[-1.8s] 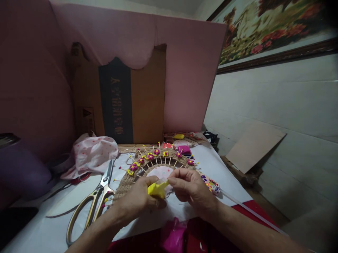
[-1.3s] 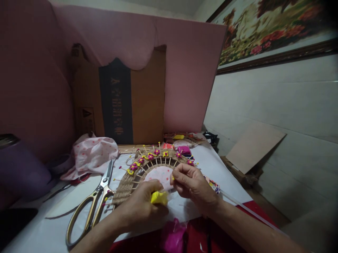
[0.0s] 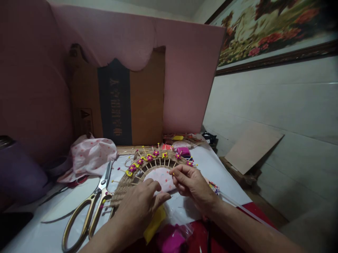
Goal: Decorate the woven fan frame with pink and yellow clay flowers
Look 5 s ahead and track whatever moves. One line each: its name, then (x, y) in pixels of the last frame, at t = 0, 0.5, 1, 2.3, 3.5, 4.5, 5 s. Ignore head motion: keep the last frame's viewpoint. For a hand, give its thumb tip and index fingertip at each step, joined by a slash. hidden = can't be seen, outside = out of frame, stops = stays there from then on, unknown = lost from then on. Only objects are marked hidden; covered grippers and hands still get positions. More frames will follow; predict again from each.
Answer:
tiny yellow clay bit: (172, 174) (179, 159) (179, 157) (167, 152) (166, 153) stops
left hand: (165, 192)/(161, 193) (160, 185)/(156, 191) (158, 182)/(154, 189) (155, 183)/(153, 192) stops
right hand: (173, 169)/(172, 174) (179, 158)/(181, 160) (180, 157)/(181, 158) (169, 154)/(170, 154) (168, 151)/(166, 152) (172, 158)/(165, 157) (172, 159)/(166, 157)

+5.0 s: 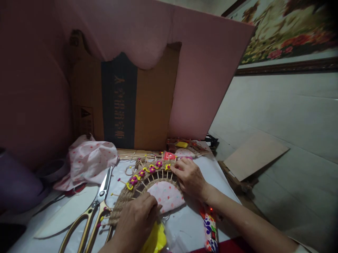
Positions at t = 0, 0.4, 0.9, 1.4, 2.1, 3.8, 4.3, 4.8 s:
small magenta clay lump: hidden hidden hidden hidden (163, 211) (154, 202) (164, 208) (166, 208)
left hand: (156, 204)/(154, 213) (156, 205)/(154, 213) (156, 201)/(156, 203) (168, 205)/(163, 219) (163, 205)/(157, 215) (153, 188)/(160, 207) (161, 198)/(157, 205) (163, 206)/(163, 215)
right hand: (177, 174)/(170, 170) (184, 167)/(175, 163) (179, 174)/(170, 168) (167, 210)/(162, 212) (167, 213)/(167, 215) (172, 196)/(167, 198) (165, 213)/(166, 214) (169, 213)/(165, 213)

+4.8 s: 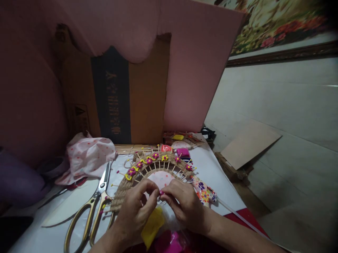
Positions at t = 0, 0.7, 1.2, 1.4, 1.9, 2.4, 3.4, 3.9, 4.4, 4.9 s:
yellow clay in plastic bag: (153, 226) (153, 226) (153, 226) (153, 226) (153, 226) (156, 216) (163, 190) (158, 192) (159, 195) (158, 198)
small magenta clay lump: (161, 193) (162, 191) (161, 192) (163, 189) (171, 185) hidden hidden (181, 192) hidden hidden
left hand: (158, 191)/(158, 198) (158, 194)/(163, 194) (156, 195)/(159, 197) (158, 189)/(159, 195) (156, 190)/(158, 192) (176, 249)/(188, 252) (161, 196)/(169, 176) (156, 199)/(162, 178) (155, 204)/(164, 181) (156, 205)/(163, 183)
right hand: (164, 197)/(161, 197) (165, 194)/(163, 195) (165, 196)/(163, 197) (165, 193)/(164, 196) (172, 184)/(168, 180) (170, 184)/(166, 179) (173, 186)/(172, 188) (168, 195)/(166, 192) (173, 192)/(171, 194) (167, 197)/(163, 190)

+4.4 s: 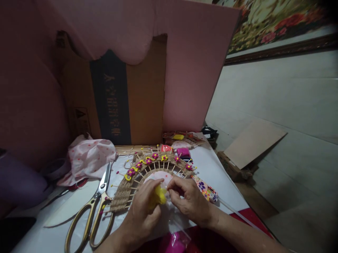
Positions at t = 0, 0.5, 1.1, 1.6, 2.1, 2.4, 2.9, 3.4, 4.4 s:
yellow clay in plastic bag: (158, 195) (157, 198) (157, 203) (155, 198) (158, 198) (155, 197) stops
left hand: (154, 204)/(162, 181) (155, 205)/(162, 183) (160, 209)/(170, 188) (158, 203)/(162, 183) (155, 206)/(164, 183) (157, 203)/(162, 182) (157, 203)/(163, 184) (157, 202)/(162, 183) (155, 205)/(161, 183)
right hand: (172, 192)/(170, 194) (166, 197)/(161, 190) (166, 200)/(165, 203) (167, 196)/(160, 197) (164, 191)/(168, 196) (164, 192)/(162, 194) (164, 194)/(167, 196) (171, 185)/(173, 186) (168, 190)/(169, 190)

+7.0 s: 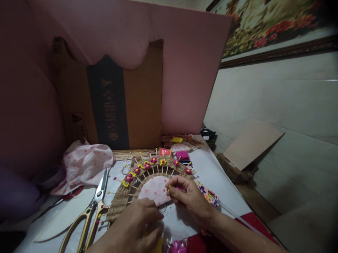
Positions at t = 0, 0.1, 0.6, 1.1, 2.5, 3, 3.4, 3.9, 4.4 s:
yellow clay in plastic bag: (158, 245) (149, 243) stops
tiny yellow clay bit: (167, 187) (167, 192) (168, 197) (159, 198) (161, 204) (162, 203) (162, 204) (159, 208) (160, 202)
left hand: (158, 223)/(165, 225) (158, 215)/(165, 215) (161, 203)/(166, 203) (162, 200)/(163, 207) (165, 200)/(161, 214) (163, 201)/(161, 213) (164, 201)/(164, 211) (165, 204)/(159, 212) (160, 199)/(159, 208)
right hand: (168, 187)/(169, 189) (167, 188)/(166, 190) (170, 192)/(167, 192) (167, 194)/(167, 200) (167, 208)/(161, 206) (168, 207)/(162, 207) (167, 208)/(161, 208) (167, 212)/(159, 213) (162, 207)/(161, 198)

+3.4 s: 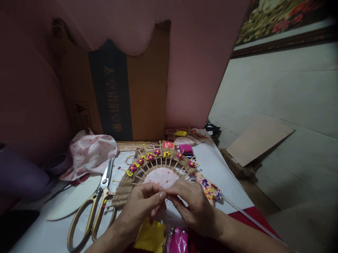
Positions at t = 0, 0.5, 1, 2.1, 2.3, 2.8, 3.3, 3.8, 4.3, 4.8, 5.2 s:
tiny yellow clay bit: (165, 193) (162, 197) (163, 192) (161, 187) (160, 188) (160, 165) (166, 146) (165, 148) stops
tiny yellow clay bit: hidden hidden hidden (170, 182) (171, 184) (180, 181) (183, 190) (180, 196) stops
left hand: (168, 191)/(167, 200) (168, 193)/(162, 201) (163, 189)/(162, 197) (163, 187)/(164, 189) (165, 190)/(165, 185) (163, 165)/(161, 170) (166, 147)/(168, 149) (167, 148)/(168, 151) (164, 148)/(169, 151) stops
right hand: (171, 198)/(164, 197) (170, 202)/(163, 202) (165, 197)/(165, 188) (174, 178)/(172, 183) (172, 180)/(169, 181) (180, 175)/(180, 184) (183, 188)/(184, 196) (180, 195)/(179, 200) stops

